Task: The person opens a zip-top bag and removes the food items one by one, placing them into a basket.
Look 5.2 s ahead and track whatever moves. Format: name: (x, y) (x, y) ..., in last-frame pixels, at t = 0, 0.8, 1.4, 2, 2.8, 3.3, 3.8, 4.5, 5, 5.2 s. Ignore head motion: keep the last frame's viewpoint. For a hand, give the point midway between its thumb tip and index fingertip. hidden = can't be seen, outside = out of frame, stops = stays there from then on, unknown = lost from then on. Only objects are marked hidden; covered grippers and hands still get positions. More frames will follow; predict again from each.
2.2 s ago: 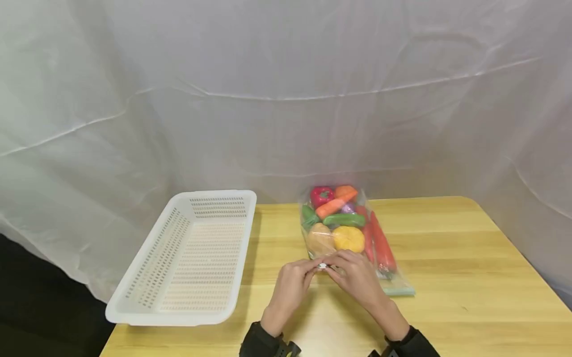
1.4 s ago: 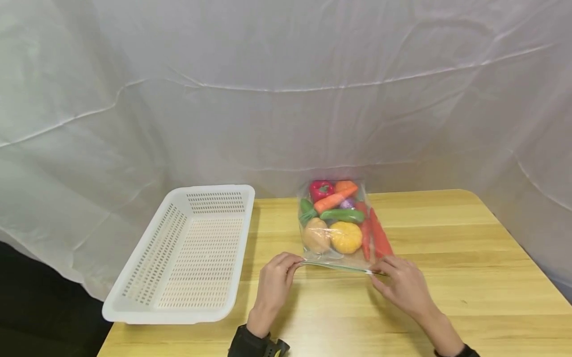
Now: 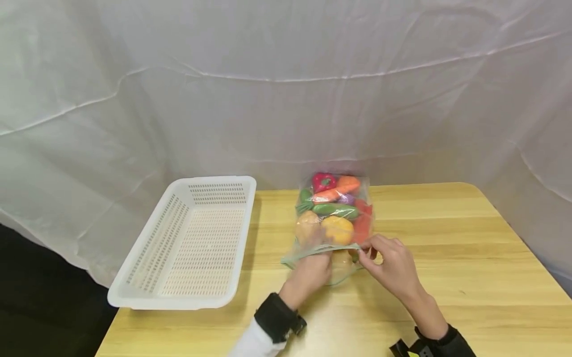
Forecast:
tan potato: (308, 228) (307, 236) (319, 287) (218, 258) (219, 270) stops
small yellow pumpkin: (337, 231) (337, 231) (337, 231) (337, 231) (337, 231) (337, 231) (338, 240) (339, 247) (333, 282) (322, 301)
left hand: (328, 247) (321, 243) (323, 297) (227, 263) (229, 259) (324, 277) unknown
right hand: (359, 253) (347, 256) stops

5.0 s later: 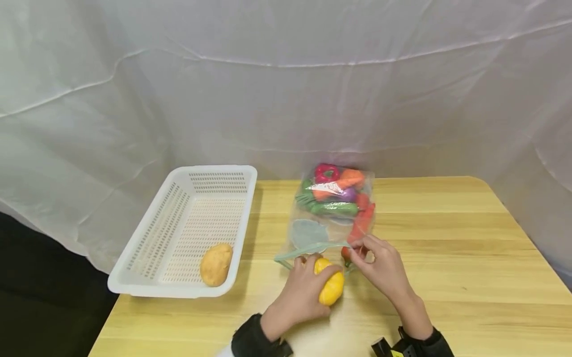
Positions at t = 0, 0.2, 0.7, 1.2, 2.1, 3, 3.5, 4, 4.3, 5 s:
small yellow pumpkin: (329, 282) (316, 303) (236, 265) (219, 241) (209, 207) stops
red chili pepper: (361, 228) (361, 228) (361, 228) (361, 228) (361, 228) (349, 227) (316, 274) (248, 268) (221, 232) (226, 246)
left hand: (331, 289) (321, 312) (245, 269) (227, 239) (335, 267) (339, 243) (310, 281) (242, 277) (216, 243) (218, 243)

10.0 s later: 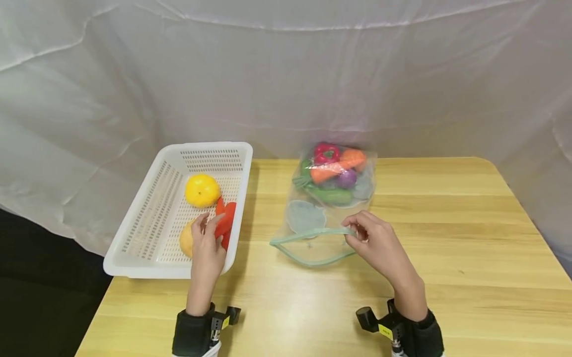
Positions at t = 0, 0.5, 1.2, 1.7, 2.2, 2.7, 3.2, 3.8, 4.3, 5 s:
red chili pepper: (225, 219) (234, 193) stops
light green pepper: (331, 196) (331, 196) (331, 196) (336, 204) (344, 211) (340, 206) (316, 227) (267, 269) (223, 227) (230, 220)
left hand: (217, 228) (219, 228) (330, 235) (320, 206) (332, 215) (341, 210) (337, 233) (279, 263) (215, 225) (232, 228)

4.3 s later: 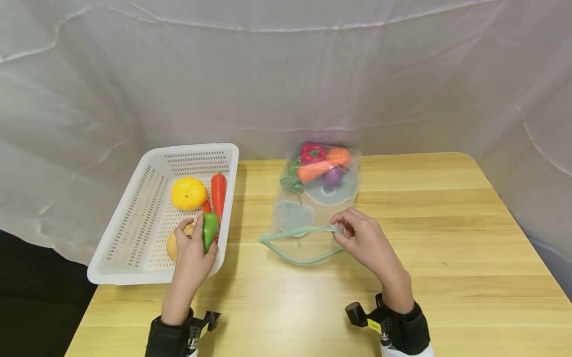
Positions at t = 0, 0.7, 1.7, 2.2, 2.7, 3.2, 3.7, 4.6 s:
orange carrot with green top: (314, 171) (314, 171) (317, 167) (318, 181) (320, 198) (309, 253) (266, 265) (189, 225)
left hand: (203, 228) (219, 230) (318, 176) unknown

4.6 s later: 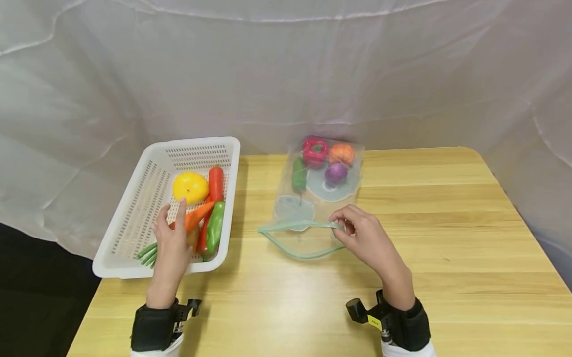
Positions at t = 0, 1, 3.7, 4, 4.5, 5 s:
purple onion: (335, 174) (335, 174) (320, 216) (319, 253) (212, 235) hidden
left hand: (183, 218) (289, 248) (331, 227) (326, 257) (219, 231) (201, 223)

